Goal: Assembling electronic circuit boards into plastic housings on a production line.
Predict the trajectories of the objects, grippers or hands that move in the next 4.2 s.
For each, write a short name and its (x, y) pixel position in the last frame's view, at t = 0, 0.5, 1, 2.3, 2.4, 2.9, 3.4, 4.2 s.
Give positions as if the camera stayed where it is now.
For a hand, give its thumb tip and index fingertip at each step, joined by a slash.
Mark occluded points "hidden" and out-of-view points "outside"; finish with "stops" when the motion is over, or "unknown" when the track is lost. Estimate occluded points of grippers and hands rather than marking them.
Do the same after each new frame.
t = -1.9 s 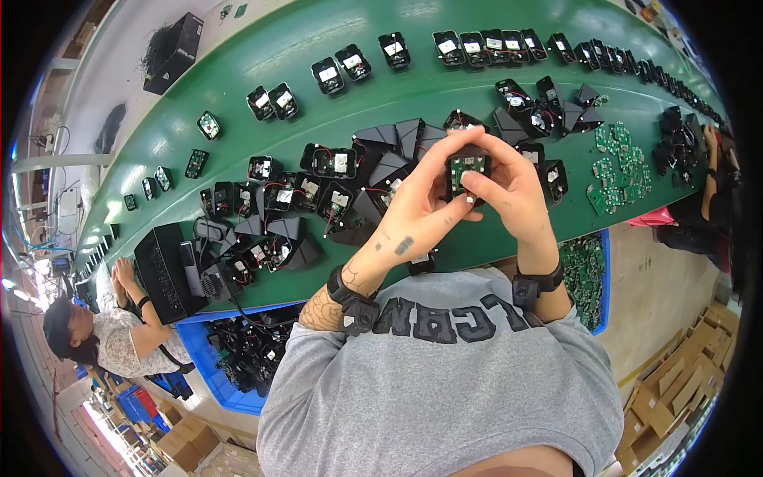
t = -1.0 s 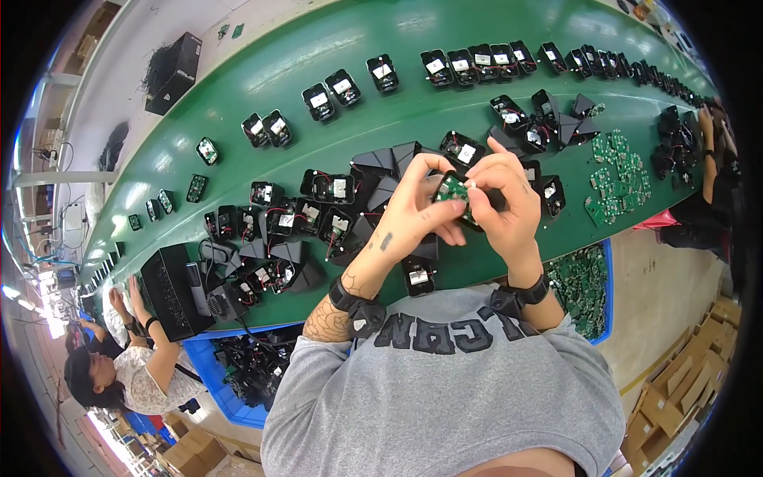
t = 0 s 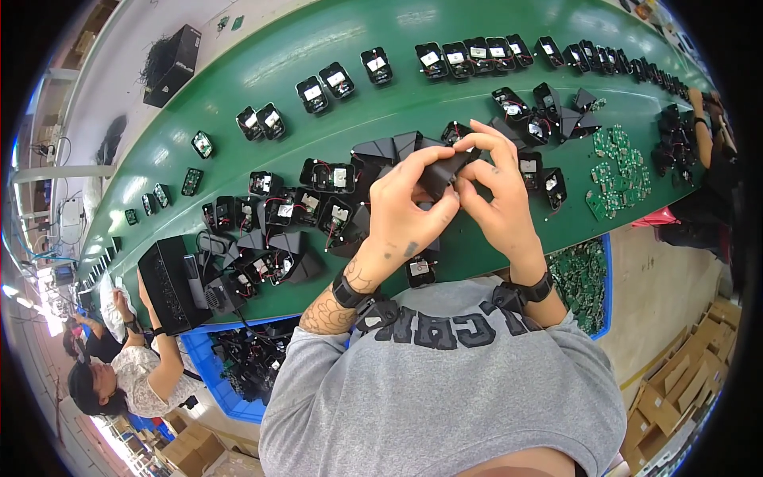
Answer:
black housing with green circuit board: (446, 173) (441, 190) (450, 199) (218, 154) (217, 151) hidden hidden (213, 146)
black plastic housing: (249, 124) (249, 124) (249, 124) (249, 124) (249, 124) (241, 130) (229, 131) (440, 171)
green circuit board: hidden hidden hidden hidden (614, 185) (607, 168) (617, 170) (469, 193)
left hand: (450, 189)/(447, 153) (426, 181)/(443, 184) (435, 185)/(452, 189) (209, 154)/(208, 135) (209, 153)/(208, 133) (240, 127)/(238, 122) (238, 128)/(236, 115) (456, 185)/(454, 136)
right hand: (464, 187)/(467, 185) (472, 209)/(462, 198) (479, 203)/(473, 199) (620, 187)/(623, 182) (608, 179)/(616, 176) (609, 173)/(615, 169) (622, 169)/(627, 165) (473, 166)/(472, 155)

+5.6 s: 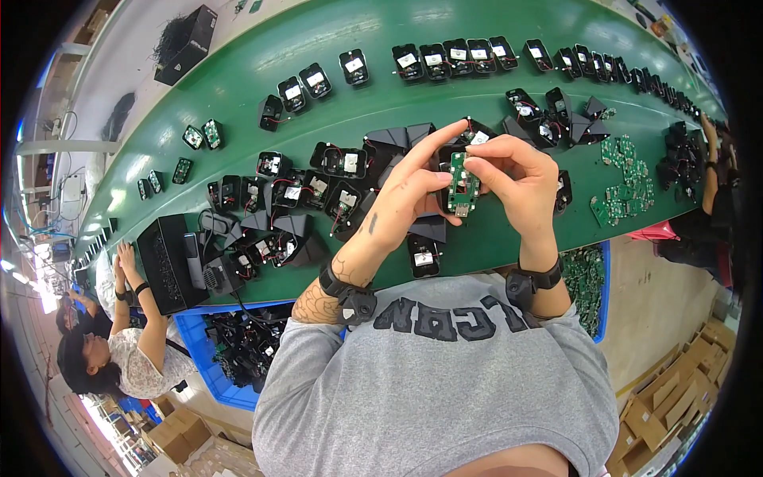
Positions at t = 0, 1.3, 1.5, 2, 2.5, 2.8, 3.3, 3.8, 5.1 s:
black plastic housing: (453, 176) (476, 173) (479, 176) (485, 168) (459, 145) (461, 163) (464, 153) (463, 153) (459, 158)
green circuit board: (463, 185) (478, 173) (480, 178) (485, 168) (458, 152) (459, 164) (463, 157) (465, 159) (458, 159)
left hand: (448, 179)/(461, 127) (471, 196)/(469, 119) (471, 201)/(482, 125) (480, 184)/(489, 134) (468, 169)/(465, 117) (464, 172)/(465, 135) (453, 166)/(457, 135) (458, 169)/(462, 135) (454, 161)/(457, 145)
right hand: (469, 165)/(470, 149) (473, 170)/(465, 127) (478, 175)/(467, 129) (481, 168)/(476, 123) (469, 161)/(472, 149) (480, 159)/(483, 151) (481, 169)/(487, 166) (485, 169)/(490, 167) (492, 165)/(491, 155)

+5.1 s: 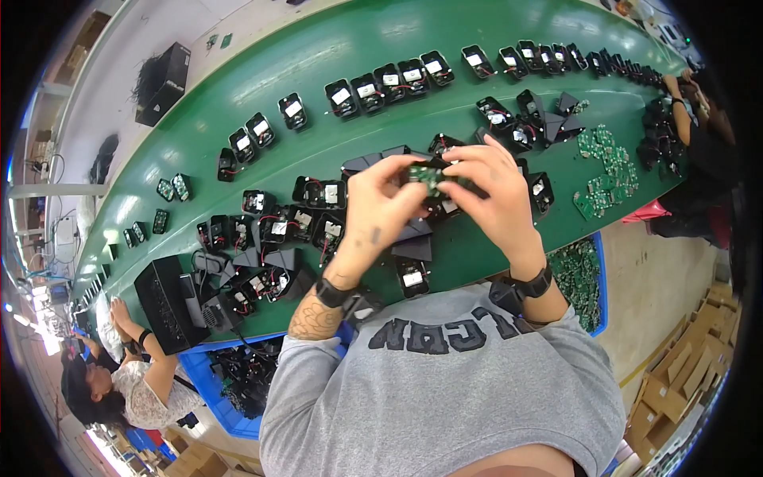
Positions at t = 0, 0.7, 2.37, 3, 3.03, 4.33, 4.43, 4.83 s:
black plastic housing: (427, 179) (430, 185) (192, 180) stops
black plastic housing: (227, 165) (227, 165) (222, 161) (439, 157) (446, 158) (473, 148) (476, 148) (482, 144)
green circuit board: (427, 179) (441, 185) (191, 179) stops
green circuit board: (583, 205) (583, 205) (591, 189) (490, 136) (488, 138) (496, 155) (495, 154) (478, 157)
left hand: (421, 185)/(423, 167) (434, 199)/(430, 165) (226, 158)/(220, 146) (416, 157)/(426, 121) (424, 156)/(433, 121) (439, 150)/(442, 114) (441, 148)/(444, 113) (448, 146)/(454, 113)
right hand: (460, 183)/(457, 174) (454, 189)/(453, 178) (597, 188)/(599, 186) (513, 142)/(513, 118) (511, 142)/(511, 120) (514, 180)/(516, 163) (514, 179)/(516, 162) (500, 178)/(501, 165)

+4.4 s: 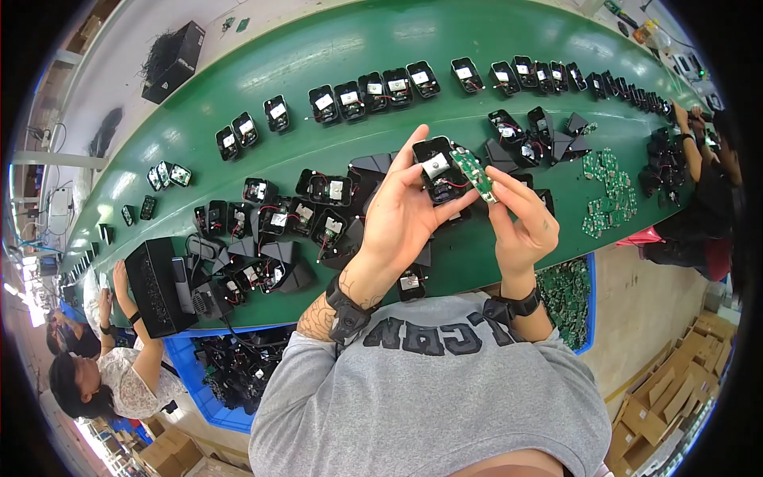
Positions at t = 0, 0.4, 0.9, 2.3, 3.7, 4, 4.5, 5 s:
black plastic housing: (440, 171) (447, 167) (459, 167) (483, 166) (490, 176) (491, 176) (495, 170) (495, 187)
green circuit board: (473, 173) (455, 175) (454, 169) (475, 166) (498, 175) (494, 174) (487, 171) (490, 188)
left hand: (417, 165)/(425, 127) (424, 162)/(435, 128) (454, 182)/(443, 132) (483, 186)/(468, 136) (480, 196)/(475, 161) (479, 196)/(481, 164) (452, 175)/(454, 160) (459, 182)/(467, 184)
right hand: (492, 200)/(495, 183) (477, 198)/(478, 185) (485, 198)/(477, 183) (480, 188)/(485, 171) (494, 193)/(494, 192) (499, 184)/(497, 184) (493, 184)/(491, 172) (498, 203)/(492, 196)

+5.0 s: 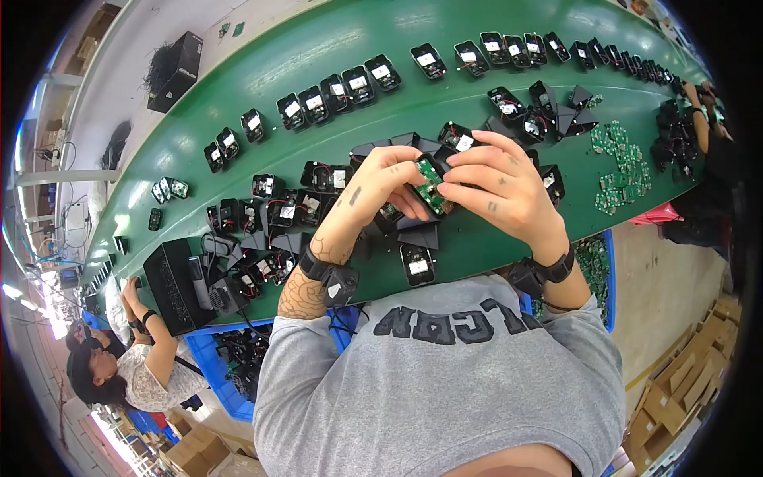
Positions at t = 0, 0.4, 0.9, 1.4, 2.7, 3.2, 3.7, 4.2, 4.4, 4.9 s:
black plastic housing: (430, 185) (434, 165) (376, 108) (187, 180) stops
black plastic housing: (215, 157) (215, 157) (215, 157) (215, 157) (219, 160) (251, 158) (404, 147) (426, 147) (429, 148) (433, 141)
green circuit board: (432, 185) (444, 166) (390, 111) (188, 178) stops
green circuit board: (594, 101) (594, 101) (594, 101) (591, 99) (613, 118) (590, 121) (489, 122) (457, 127) (462, 122) (439, 138)
left hand: (417, 176)/(432, 176) (434, 180)/(425, 143) (324, 140)/(308, 113) (185, 180)/(178, 167) (229, 158)/(219, 146) (259, 164)/(257, 125) (411, 164)/(383, 107) (433, 169)/(400, 110) (435, 169)/(402, 110) (445, 165)/(415, 107)
right hand: (460, 196)/(449, 190) (445, 170)/(446, 161) (536, 149)/(527, 137) (597, 105)/(602, 86) (620, 122)/(620, 103) (602, 121)/(599, 109) (504, 130)/(481, 107) (474, 150)/(474, 117) (477, 147)/(479, 114) (456, 162)/(469, 141)

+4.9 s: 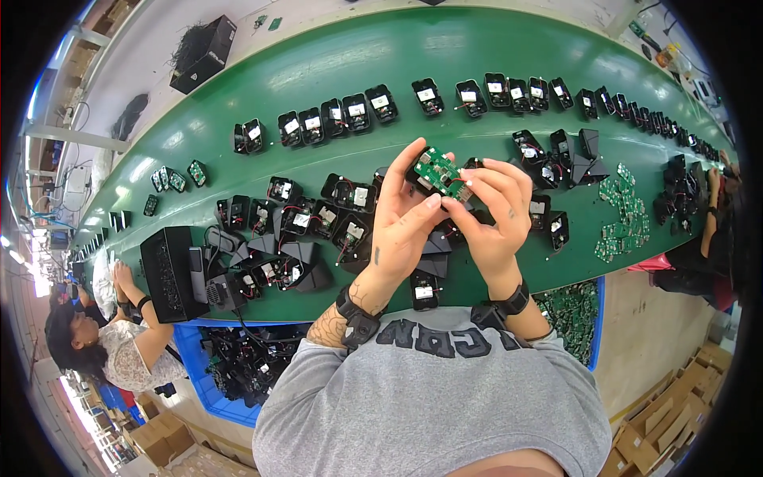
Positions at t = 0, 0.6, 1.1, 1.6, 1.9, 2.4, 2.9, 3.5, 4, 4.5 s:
black plastic housing: (432, 176) (455, 182) (464, 189) (477, 200) (481, 201) (474, 183) (475, 177) (486, 185) (489, 182) (493, 182)
green circuit board: (440, 173) (455, 182) (465, 188) (479, 199) (482, 198) (477, 182) (477, 176) (491, 184) (498, 182) (502, 182)
left hand: (440, 200)/(421, 140) (449, 190)/(439, 141) (461, 199)/(454, 148) (470, 206)/(468, 148) (474, 208)/(473, 150) (476, 199)/(471, 142) (484, 189)/(470, 152) (484, 195)/(477, 166) stops
right hand: (452, 198)/(467, 180) (477, 203)/(477, 170) (480, 206)/(478, 193) (487, 191)/(477, 158) (482, 191)/(474, 159) (506, 198)/(509, 166) (490, 196)/(492, 188) (506, 194)/(506, 193) (504, 199)/(508, 198) (508, 200)/(511, 198)

